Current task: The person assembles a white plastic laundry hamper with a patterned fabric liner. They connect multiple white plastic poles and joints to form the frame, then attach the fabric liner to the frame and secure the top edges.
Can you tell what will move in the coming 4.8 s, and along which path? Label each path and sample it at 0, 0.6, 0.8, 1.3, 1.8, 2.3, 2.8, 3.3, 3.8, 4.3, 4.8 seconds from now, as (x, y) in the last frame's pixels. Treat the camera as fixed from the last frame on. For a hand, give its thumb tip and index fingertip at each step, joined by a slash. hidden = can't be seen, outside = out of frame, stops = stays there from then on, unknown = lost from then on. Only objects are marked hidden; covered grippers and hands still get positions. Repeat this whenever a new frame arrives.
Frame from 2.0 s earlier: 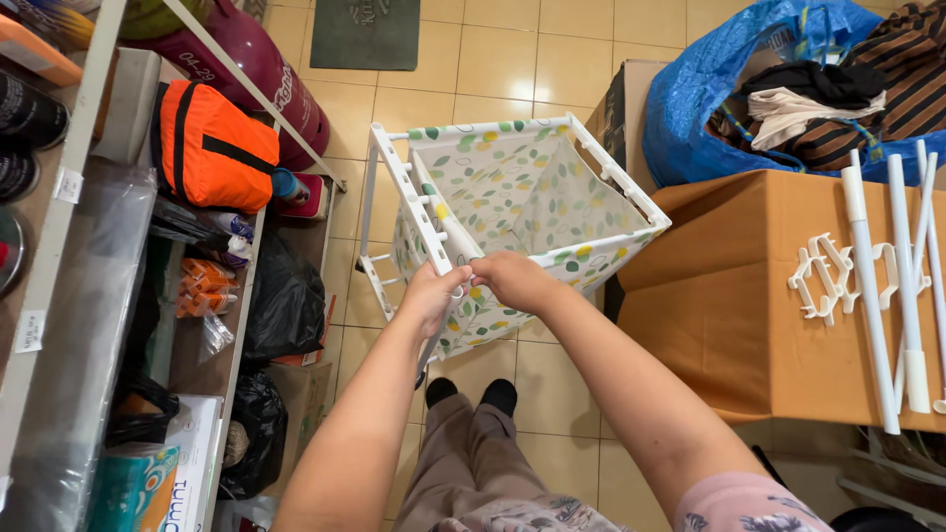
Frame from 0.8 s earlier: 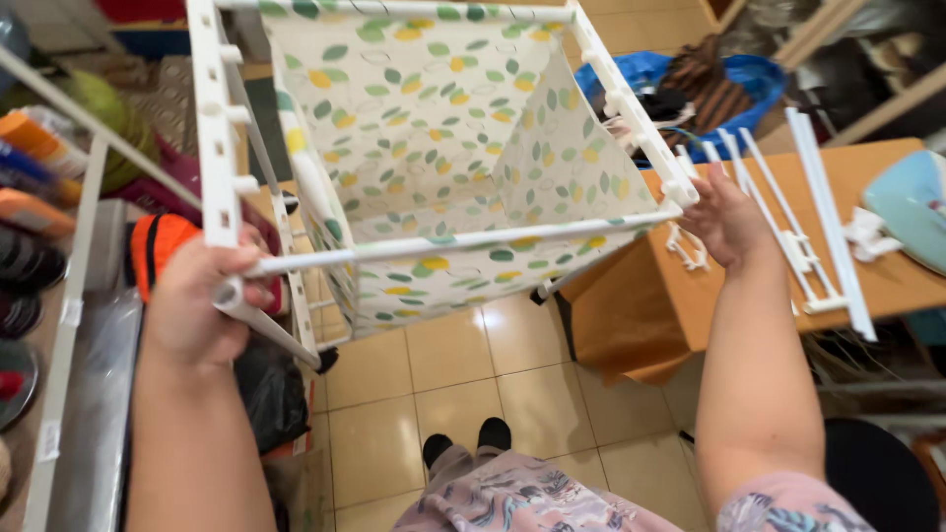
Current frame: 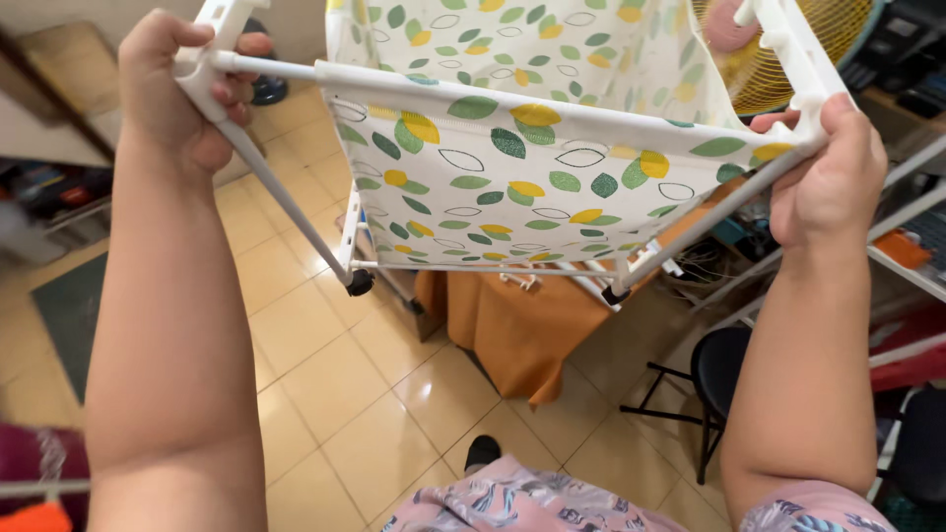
white plastic laundry hamper with leaf-patterned liner: (517, 126) (522, 76) (518, 81) (520, 94) (514, 95) (510, 81) (518, 86) (505, 72) (506, 76) (507, 69) (534, 102)
left hand: (194, 33)/(240, 36) outside outside (394, 7)/(419, 22) (405, 15)/outside (545, 217)/(567, 193) (558, 227)/(570, 221) (526, 197)/(536, 196) (513, 194)/(537, 171) (377, 21)/outside (398, 26)/(400, 20)
right hand: (838, 110)/(798, 97) (779, 185)/(765, 167) (727, 208)/(718, 197) (657, 238)/(660, 227) (654, 257)/(643, 245) (674, 301)/(660, 282) (617, 299)/(636, 290) (602, 270)/(682, 269) (561, 236)/(571, 220) (414, 123)/(408, 87) (424, 63)/(417, 47)

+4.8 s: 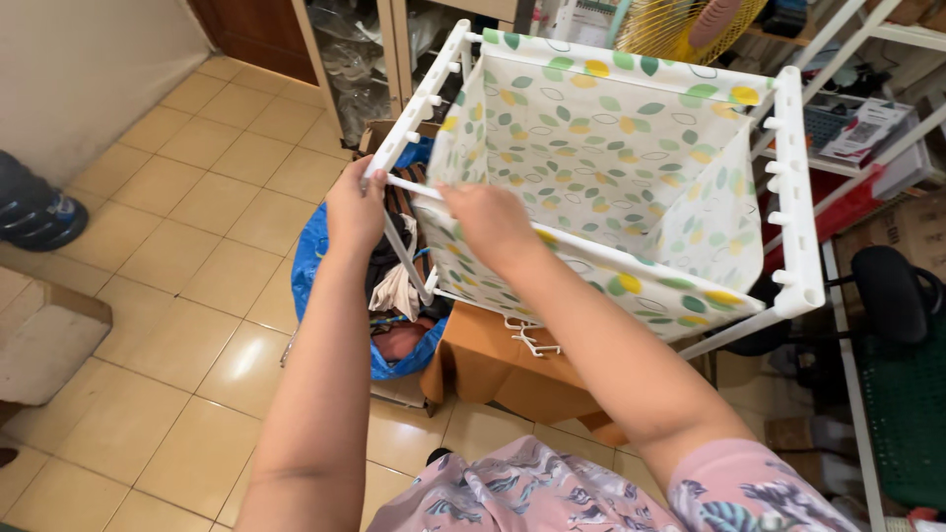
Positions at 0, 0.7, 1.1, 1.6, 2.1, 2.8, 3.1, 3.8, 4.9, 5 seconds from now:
left hand: (381, 170)/(370, 159) (385, 165)/(388, 168) (393, 166)/(392, 173) (407, 152)/(399, 173) (409, 151)/(398, 170) (406, 150)/(398, 172) (406, 154)/(396, 179) (406, 149)/(392, 177) (605, 295)/(614, 253) (637, 305)/(644, 267)
right hand: (459, 206)/(440, 192) (394, 193)/(399, 197) (402, 198)/(405, 201) (405, 191)/(409, 196) (408, 193)/(413, 194) (403, 191)/(407, 195) (407, 193)/(412, 194) (403, 204)/(412, 210) (761, 273)/(796, 254) (850, 287)/(875, 271)

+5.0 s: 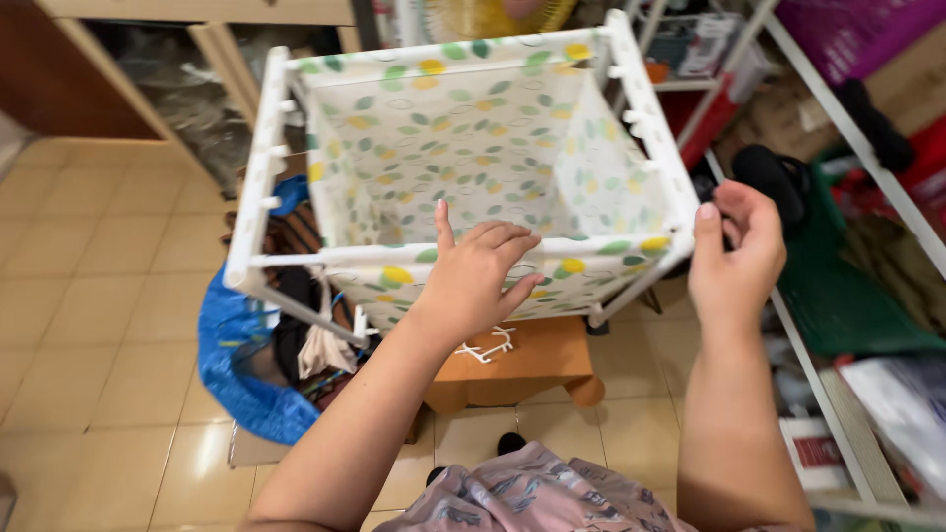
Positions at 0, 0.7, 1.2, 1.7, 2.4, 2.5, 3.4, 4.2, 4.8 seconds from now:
white plastic laundry hamper with leaf-patterned liner: (458, 185) (510, 177) (523, 175) (469, 198) (486, 209) (490, 207) stops
left hand: (536, 279)/(532, 242) (641, 263)/(644, 254) (611, 158)/(594, 139) (611, 61)/(599, 53) (614, 75)/(608, 44) (620, 72)/(618, 46) (627, 58)/(611, 58) (622, 66)/(605, 69) (617, 68)/(603, 67)
right hand: (704, 206)/(719, 186) (691, 256)/(699, 240) (750, 108)/(725, 124) (620, 38)/(621, 29) (641, 35)/(628, 41) (642, 33)/(629, 40) (637, 38)/(631, 42) (654, 51)/(635, 47) (649, 64)/(627, 44)

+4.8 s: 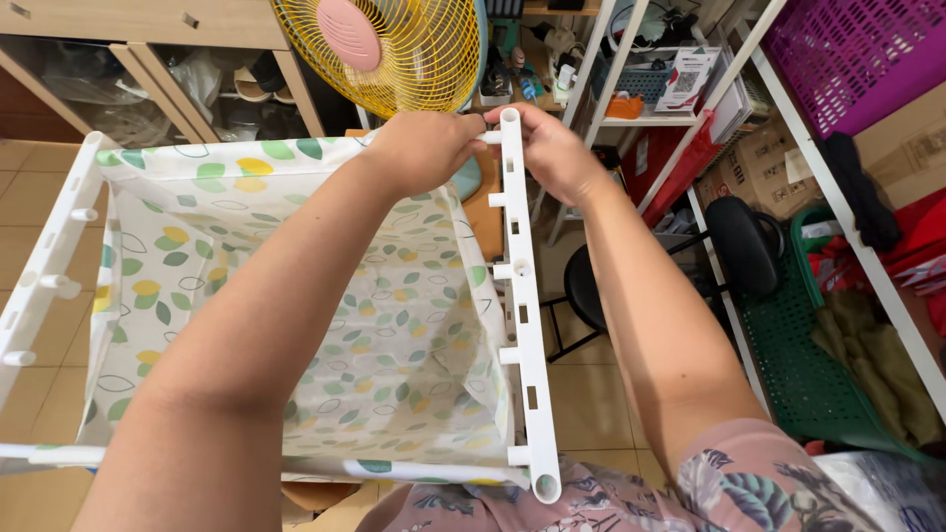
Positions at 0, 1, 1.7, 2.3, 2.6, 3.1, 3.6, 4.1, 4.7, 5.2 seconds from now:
white plastic laundry hamper with leaf-patterned liner: (307, 313) (295, 315) (301, 297) (298, 327) (265, 337) (213, 343) (191, 342) (204, 352) (297, 303) (334, 300)
left hand: (480, 146)/(470, 140) (481, 163)/(487, 89) (464, 460)/(452, 415) (485, 456)/(481, 443) (432, 475)/(426, 454) (425, 475)/(411, 456) (425, 485)/(412, 464) (440, 472)/(426, 428) (523, 377)/(484, 340) (534, 398)/(483, 348)
right hand: (513, 147)/(494, 118) (514, 183)/(510, 140) (553, 397)/(503, 371) (502, 456)/(500, 417) (517, 450)/(517, 434) (507, 503)/outside (523, 422)/(547, 351) (544, 344)/(520, 313) (543, 239)/(534, 227) (521, 161)/(515, 128)

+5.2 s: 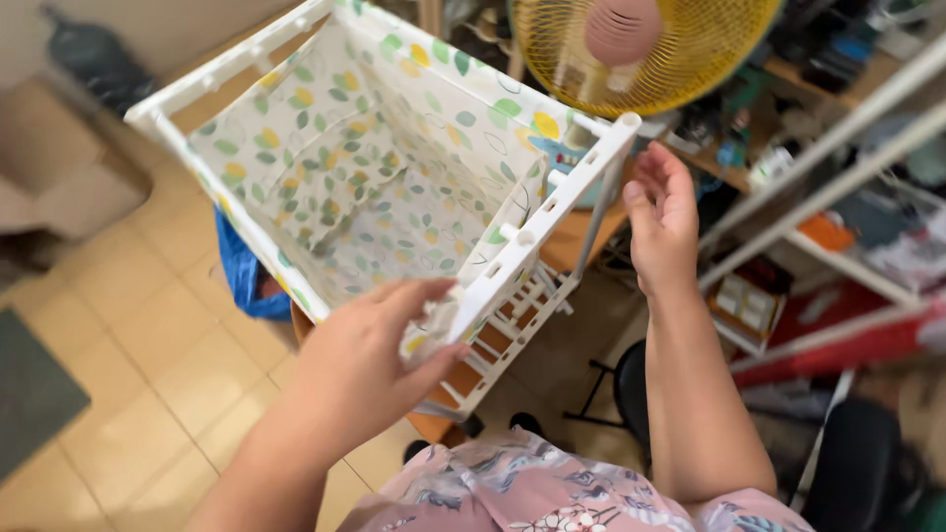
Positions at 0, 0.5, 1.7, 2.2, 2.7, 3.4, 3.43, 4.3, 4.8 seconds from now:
white plastic laundry hamper with leaf-patterned liner: (392, 192) (451, 216) (409, 232) (452, 214) (467, 183) (470, 166) (475, 159) (489, 107) (484, 110)
left hand: (459, 351)/(450, 287) (409, 316)/(408, 278) (563, 330)/(561, 312) (585, 224)/(583, 219) (575, 178)/(598, 172) (550, 177)/(565, 183) (548, 179)/(563, 185) (534, 191)/(541, 188) (556, 187)/(563, 189)
right hand: (632, 186)/(650, 154) (615, 121)/(587, 127) (590, 197)/(577, 195) (597, 172)/(593, 149) (572, 160)/(564, 164) (548, 171)/(538, 171) (548, 172)/(540, 171) (551, 165)/(542, 179) (553, 172)/(551, 175)

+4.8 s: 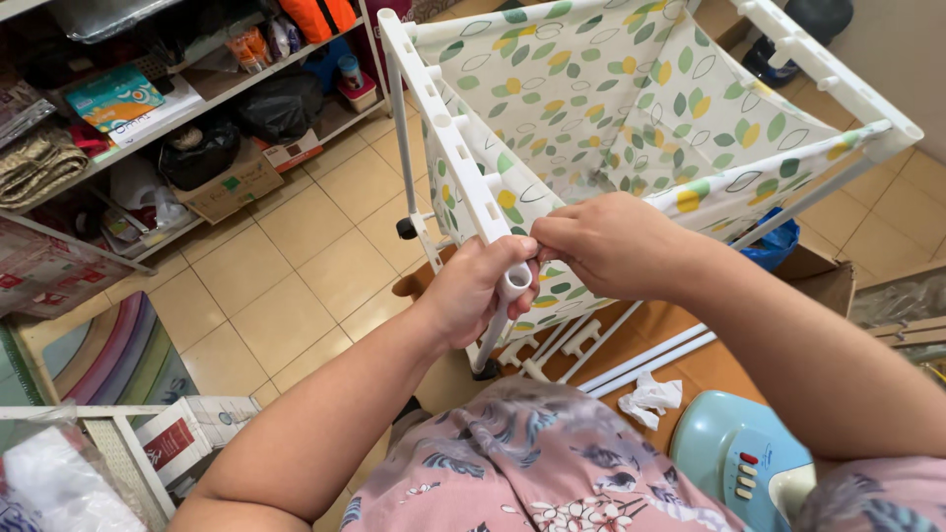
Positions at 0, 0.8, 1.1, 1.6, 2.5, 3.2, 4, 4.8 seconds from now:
white plastic laundry hamper with leaf-patterned liner: (613, 148) (604, 131) (601, 136) (575, 139) (575, 143) (608, 147) (580, 154) (532, 89)
left hand: (524, 240)/(531, 262) (513, 192)/(523, 222) (504, 232)/(509, 258) (433, 194)/(429, 239) (426, 181)/(424, 222) (434, 167)/(472, 178) (445, 72)/(454, 45) (466, 98)/(465, 96)
right hand: (557, 258)/(551, 252) (542, 215)/(541, 211) (546, 247)/(545, 236) (578, 181)/(575, 175) (572, 192)/(554, 166) (481, 295)/(480, 286) (488, 308)/(496, 277) (415, 172)/(434, 161)

